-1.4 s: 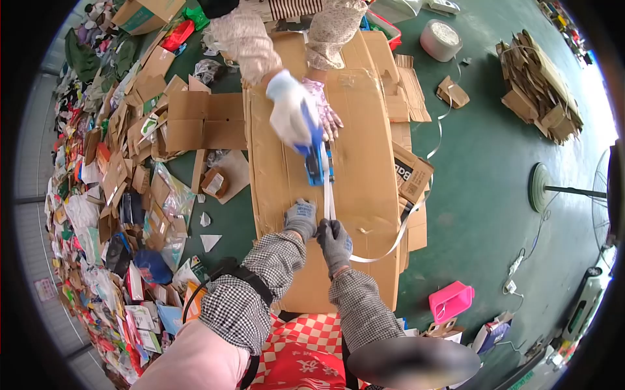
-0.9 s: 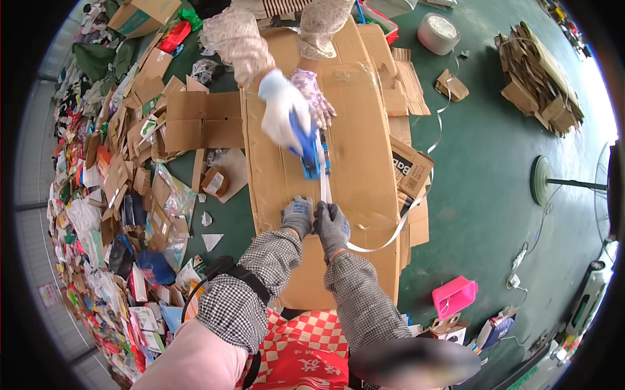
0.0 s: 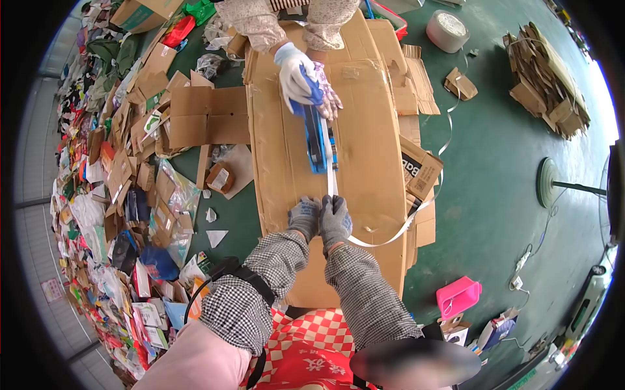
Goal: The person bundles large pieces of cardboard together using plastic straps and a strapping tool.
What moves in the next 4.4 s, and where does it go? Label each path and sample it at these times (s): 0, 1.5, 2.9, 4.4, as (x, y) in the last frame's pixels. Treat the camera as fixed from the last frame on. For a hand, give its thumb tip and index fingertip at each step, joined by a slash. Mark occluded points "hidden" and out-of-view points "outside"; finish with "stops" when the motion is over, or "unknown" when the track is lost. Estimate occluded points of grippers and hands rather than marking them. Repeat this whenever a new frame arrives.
white plastic strap: (333, 189) (330, 210) (338, 269) (350, 275)
left hand: (319, 224)/(315, 205) (318, 231)/(311, 209) (334, 268)/(334, 236) (338, 273)/(335, 244)
right hand: (328, 197)/(329, 203) (325, 242)/(340, 220) (339, 310)/(327, 313) (342, 293)/(330, 303)

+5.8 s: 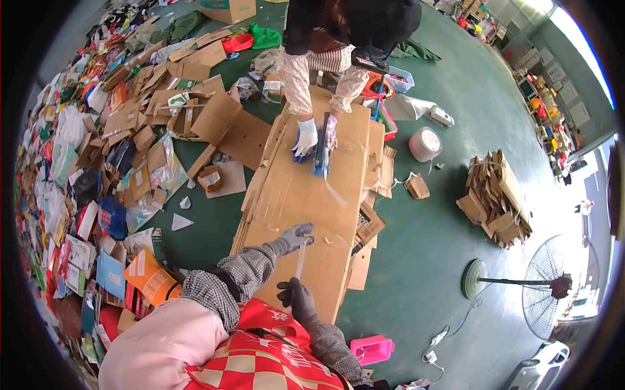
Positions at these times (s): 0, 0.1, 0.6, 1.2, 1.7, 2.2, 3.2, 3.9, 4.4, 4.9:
white plastic strap: (300, 263) (302, 263) (303, 256) (269, 285) (262, 321) (254, 341) (234, 299) (228, 298) (230, 299) (238, 333)
left hand: (309, 239)/(310, 226) (306, 245)/(308, 234) (293, 309)/(292, 309) (266, 314)/(269, 322) (250, 347)/(255, 350) (251, 366)/(256, 368) (233, 324)/(238, 326) (234, 328)/(235, 324) (239, 336)/(241, 331) (253, 366)/(249, 361)
right hand: (295, 279)/(281, 287) (297, 279)/(281, 287) (295, 269)/(282, 275) (280, 292)/(284, 274) (276, 305)/(280, 277) (273, 302)/(279, 276) (275, 307)/(282, 281) unknown

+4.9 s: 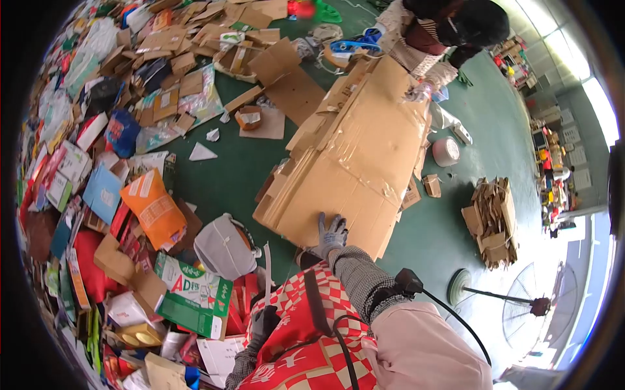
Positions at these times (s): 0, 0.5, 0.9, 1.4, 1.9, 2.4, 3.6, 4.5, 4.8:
white plastic strap: (268, 275) (265, 289) (271, 276) (279, 278) (257, 297) (252, 341) (418, 136) (379, 143) (378, 144)
left hand: (277, 318)/(275, 311) (275, 327)/(272, 320) (267, 305)/(275, 309) (274, 305)/(281, 311) (263, 332)/(266, 324) (252, 370)/(256, 362) (432, 122)/(425, 132) (388, 138)/(381, 141) (386, 138)/(380, 143)

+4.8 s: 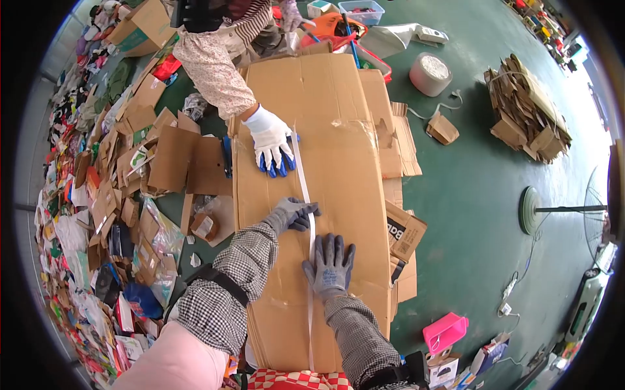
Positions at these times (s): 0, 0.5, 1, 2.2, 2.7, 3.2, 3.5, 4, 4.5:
white plastic strap: (311, 220) (312, 220) (311, 220) (309, 225) (306, 232) (290, 251) (325, 295) (329, 345) (344, 330)
left hand: (316, 202)/(315, 212) (317, 202)/(315, 212) (315, 199)/(310, 209) (315, 202)/(312, 212) (315, 203)/(310, 208) (305, 264)/(302, 253) (314, 270)/(336, 272) (315, 292)/(336, 298) (315, 309)/(306, 288)
right hand: (307, 263)/(321, 239) (307, 264)/(321, 239) (282, 161)/(288, 120) (347, 234)/(350, 233) (363, 253)/(367, 252) (352, 296)/(356, 294) (330, 312)/(337, 308) outside/(342, 385) (343, 356)/(330, 353)

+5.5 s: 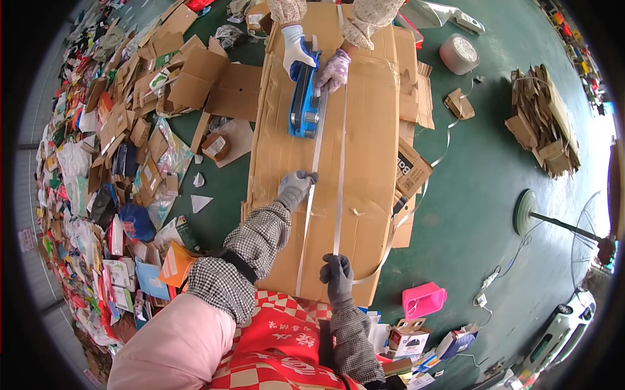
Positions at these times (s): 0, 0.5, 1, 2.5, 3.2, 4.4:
white plastic strap: (338, 229) (338, 232) (338, 231) (331, 230) (327, 206) (327, 200)
blue strapping tool: (305, 105) (305, 105) (305, 105) (305, 105) (305, 105) (317, 168)
left hand: (310, 179)/(310, 179) (310, 175)/(309, 178) (309, 172)/(312, 176) (330, 238)/(335, 236) (318, 134)/(302, 113) (307, 151)/(310, 135)
right hand: (335, 257)/(328, 259) (336, 258)/(328, 260) (336, 257)/(327, 260) (335, 256)/(326, 257) (326, 212)/(316, 217) (327, 206)/(316, 211)

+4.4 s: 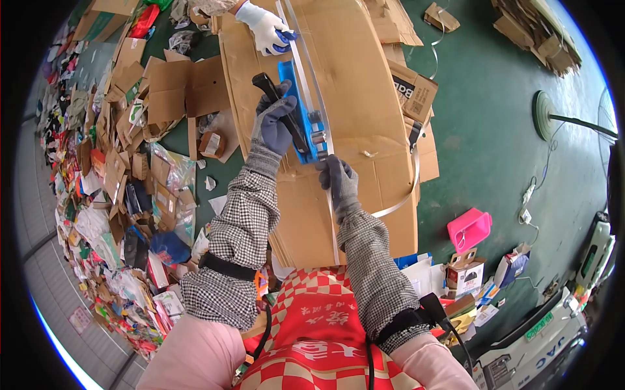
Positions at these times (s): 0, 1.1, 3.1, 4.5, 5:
white plastic strap: (330, 151) (323, 150) (326, 197) (324, 170) (324, 156)
blue strapping tool: (303, 119) (307, 115) (287, 130) stops
left hand: (285, 105)/(281, 88) (284, 109)/(282, 91) (308, 180)/(299, 172) (308, 186)/(301, 180) (308, 187)/(302, 180)
right hand: (332, 157)/(322, 166) (323, 153)/(316, 165) (324, 225)/(322, 225) (325, 183)/(319, 190) (322, 162)/(318, 171)

